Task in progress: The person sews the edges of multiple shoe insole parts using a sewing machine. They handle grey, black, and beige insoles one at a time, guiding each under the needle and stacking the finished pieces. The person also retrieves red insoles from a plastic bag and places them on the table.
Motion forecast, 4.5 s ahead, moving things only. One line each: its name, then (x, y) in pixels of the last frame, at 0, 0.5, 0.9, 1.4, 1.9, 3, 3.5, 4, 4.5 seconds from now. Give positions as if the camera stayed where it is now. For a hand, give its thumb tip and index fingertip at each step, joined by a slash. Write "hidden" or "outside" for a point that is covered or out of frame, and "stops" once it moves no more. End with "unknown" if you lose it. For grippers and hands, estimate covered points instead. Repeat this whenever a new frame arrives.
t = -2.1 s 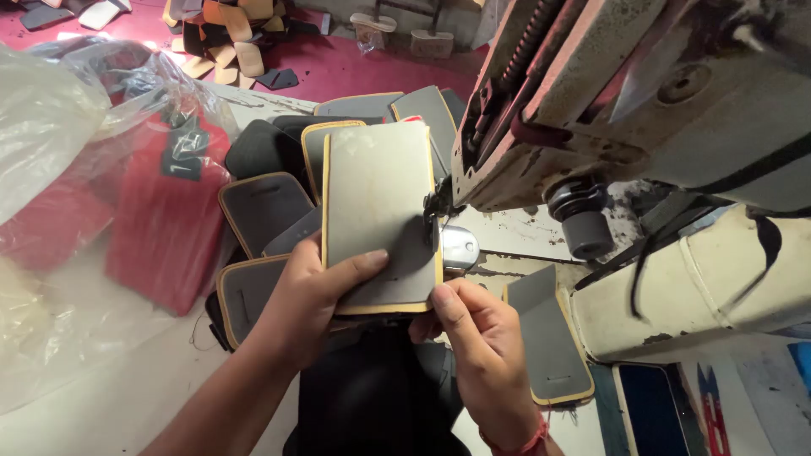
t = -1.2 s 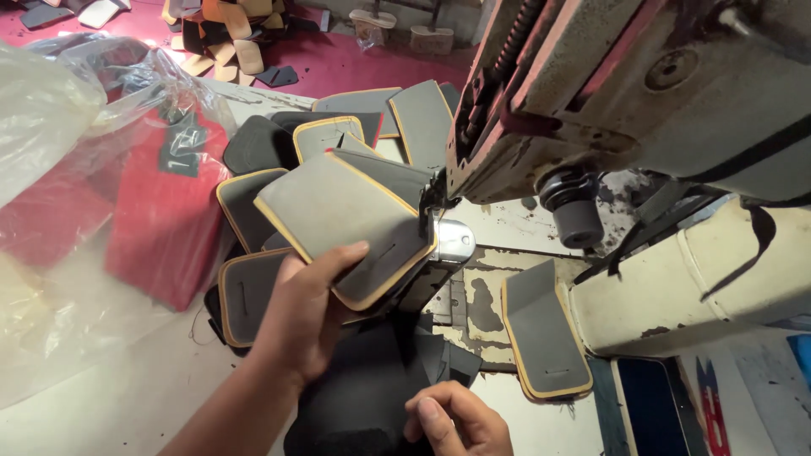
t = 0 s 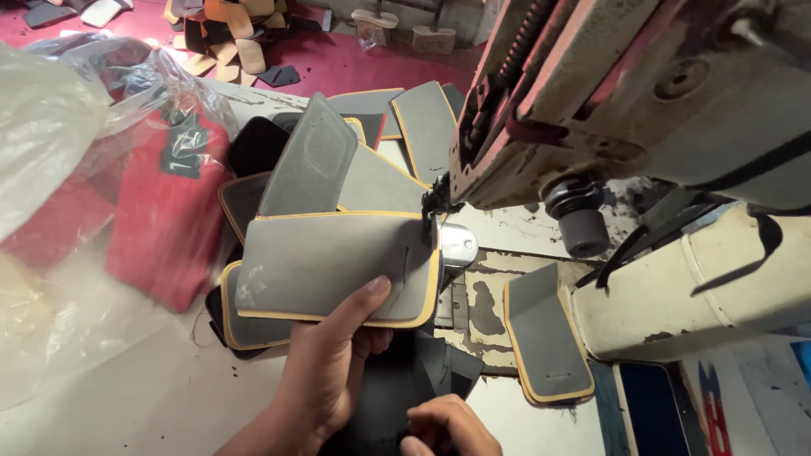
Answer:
grey insole piece with yellow trim: (340, 269) (337, 254) (338, 249) (340, 276) (366, 294) (376, 329) (379, 313) (381, 286) (380, 256)
left hand: (374, 289)/(374, 272) (379, 266)/(379, 263) (380, 253)/(393, 259) (370, 281)/(408, 289) (435, 405)/(445, 389) (368, 356)/(339, 272) (378, 365)/(353, 285) (380, 328)/(361, 260) (381, 281)/(357, 224)
right hand: (401, 439)/(411, 422) (396, 436)/(392, 427) (395, 438)/(389, 428) (417, 424)/(413, 412) unknown

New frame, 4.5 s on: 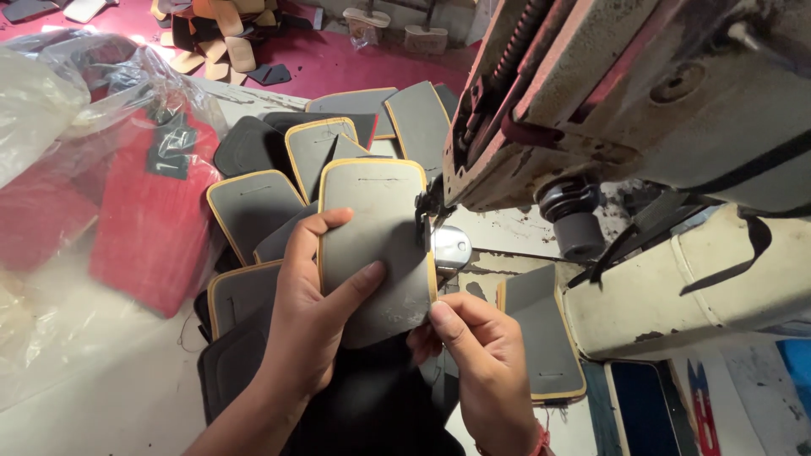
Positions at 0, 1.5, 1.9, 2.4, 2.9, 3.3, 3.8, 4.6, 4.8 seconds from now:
grey insole piece with yellow trim: (545, 332) (545, 332) (526, 337) (522, 337) (521, 339) (522, 334) (522, 378) (357, 398) (358, 398)
black insole piece: (380, 399) (380, 399) (380, 399) (343, 450) (360, 448) (346, 433) (360, 393) hidden hidden
left hand: (377, 276)/(352, 219) (378, 414)/(363, 364) outside outside/(324, 400) outside/(311, 416) outside/(315, 396) (348, 399)/(359, 352) (311, 375)/(342, 349) (310, 374)/(343, 349)
right hand: (440, 311)/(415, 323) (588, 377)/(612, 352) (508, 381)/(552, 331) (522, 385)/(553, 340) (521, 398)/(554, 329) (528, 394)/(562, 323) (582, 430)/(579, 403) outside/(409, 441) outside/(415, 431)

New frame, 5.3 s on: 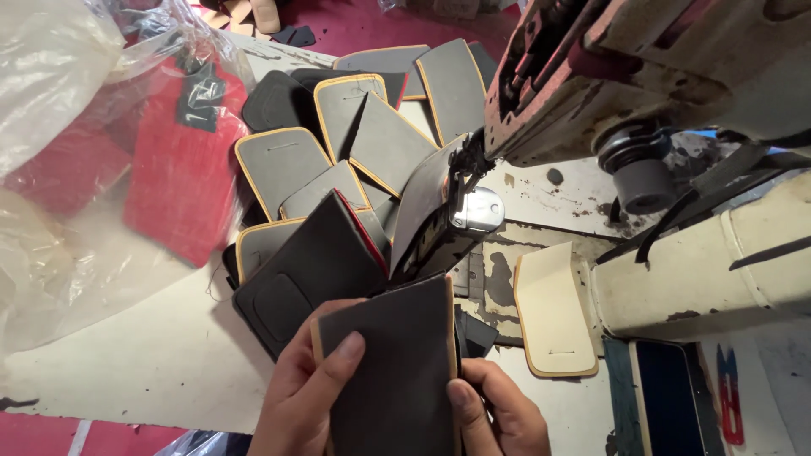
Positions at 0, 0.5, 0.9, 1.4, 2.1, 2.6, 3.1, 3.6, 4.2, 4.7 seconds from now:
grey insole piece with yellow trim: (390, 374) (387, 368) (388, 367) (407, 341) (399, 302) (403, 297) (398, 292) (401, 286) (397, 291) (394, 293)
left hand: (353, 344)/(374, 321) (345, 322)/(376, 323) (346, 320)/(377, 321) (375, 295)/(395, 303) (381, 237)/(397, 239) (384, 234)/(398, 232) (380, 227)/(395, 226) (381, 229)/(399, 222) (379, 312)/(396, 290) (386, 354)/(392, 303)
right hand: (454, 390)/(439, 381) (445, 435)/(467, 410) (454, 429)/(466, 424) (472, 383)/(453, 361) (460, 333)/(438, 325) outside outside (458, 360)/(432, 352) (450, 377)/(416, 365) (447, 381)/(427, 384)

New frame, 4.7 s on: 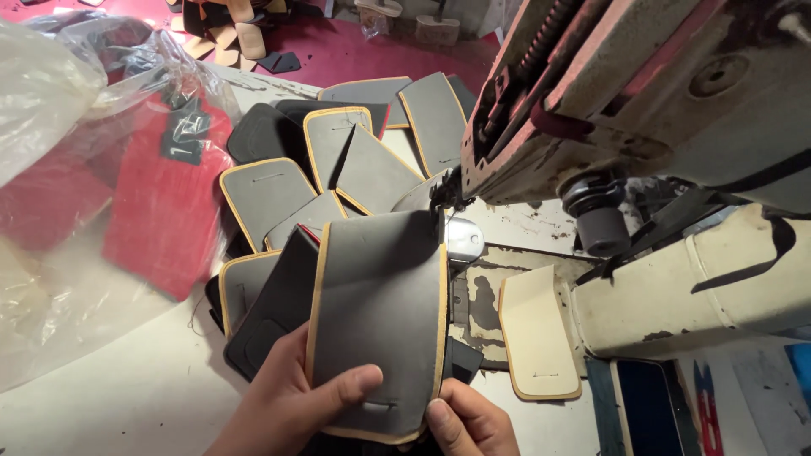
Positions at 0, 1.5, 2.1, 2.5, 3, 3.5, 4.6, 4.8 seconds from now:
grey insole piece with yellow trim: (378, 323) (381, 247) (383, 204) (377, 181) (344, 233) (356, 254) (362, 219) (362, 221)
left hand: (369, 385)/(376, 332) (368, 296)/(381, 277) (371, 248)/(383, 235) (371, 227)/(387, 219) (352, 260)/(361, 256) (383, 289)/(372, 253) (404, 234)/(375, 208) (393, 230)/(387, 219)
right hand: (433, 408)/(413, 412) (443, 336)/(421, 357) (444, 285)/(420, 308) (418, 355)/(398, 363) (411, 411)/(402, 412) stops

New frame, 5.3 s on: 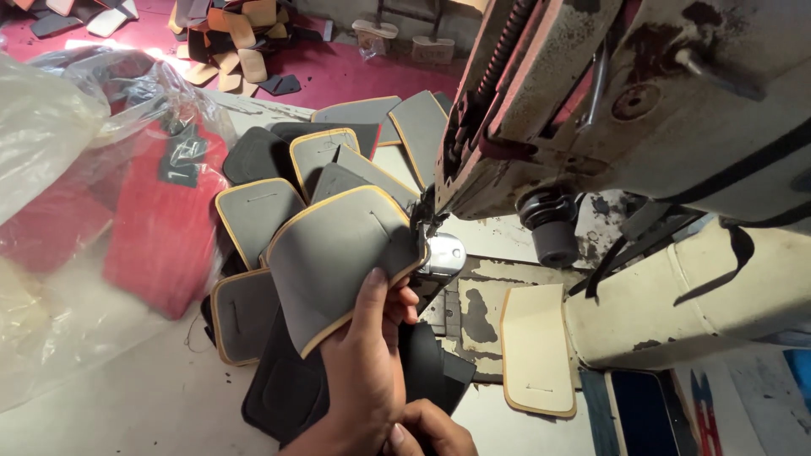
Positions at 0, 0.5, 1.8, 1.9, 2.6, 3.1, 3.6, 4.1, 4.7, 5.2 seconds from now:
grey insole piece with yellow trim: (342, 260) (346, 280) (361, 322) (361, 323) (373, 322) (373, 314) (371, 285) (370, 247) (366, 216) (371, 203)
left hand: (378, 279)/(396, 275) (374, 289)/(429, 315) (355, 286)/(347, 211) (356, 286)/(346, 211) (363, 314)/(374, 270) (365, 320)/(341, 268) (358, 320)/(318, 238) (363, 276)/(334, 211) (358, 242)/(333, 184) (360, 226)/(344, 178)
right hand: (397, 431)/(391, 433) (408, 431)/(402, 403) (405, 383)/(383, 357) (406, 382)/(385, 357) (431, 392)/(400, 379) (433, 390)/(404, 373) (430, 354)/(407, 363) (444, 315)/(417, 315) (793, 336)/(785, 345) (771, 336)/outside

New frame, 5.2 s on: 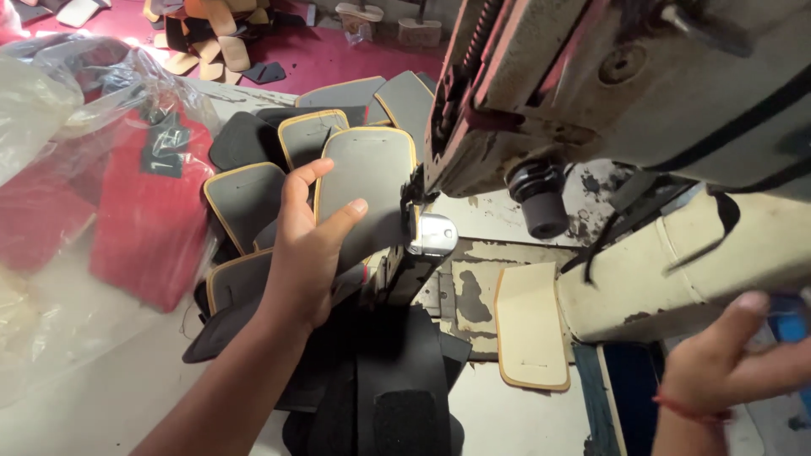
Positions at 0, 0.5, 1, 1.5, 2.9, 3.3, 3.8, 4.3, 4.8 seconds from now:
grey insole piece with yellow trim: (365, 190) (368, 234) stops
beige insole piece with yellow trim: (531, 326) (531, 326) (524, 318) (520, 327) (383, 396) (376, 391) (375, 388) (359, 362) (357, 353)
black insole piece: (400, 380) (400, 380) (406, 397) (409, 416) (353, 324) hidden hidden hidden hidden
left hand: (355, 212)/(338, 165) (384, 261)/(389, 247) (390, 389)/(373, 313) (385, 405)/(392, 382) (320, 375)/(348, 337) (331, 369)/(352, 351) (331, 366)/(355, 351) (340, 320)/(349, 303) (340, 309)/(353, 290)
right hand: (758, 303)/(803, 284) (698, 330)/(763, 311) (505, 346)/(550, 309) (501, 355)/(558, 315) (434, 428)/(438, 402) (429, 427)/(431, 401) (438, 393)/(420, 374) (421, 377)/(390, 368) (422, 375)/(394, 363)

